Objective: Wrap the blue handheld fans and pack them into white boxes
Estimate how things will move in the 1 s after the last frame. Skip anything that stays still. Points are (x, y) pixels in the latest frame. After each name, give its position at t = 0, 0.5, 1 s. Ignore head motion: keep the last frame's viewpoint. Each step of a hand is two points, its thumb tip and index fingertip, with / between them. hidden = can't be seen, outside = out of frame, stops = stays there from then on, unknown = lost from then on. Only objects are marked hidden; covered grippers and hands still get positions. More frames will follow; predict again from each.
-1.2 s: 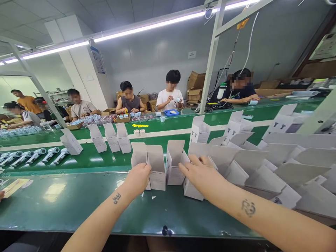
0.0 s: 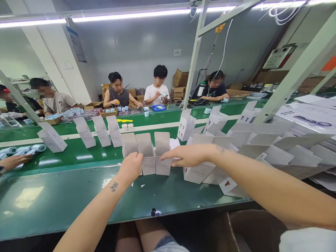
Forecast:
left hand: (141, 159)/(141, 163) (141, 162)/(145, 157) (128, 169)/(131, 167)

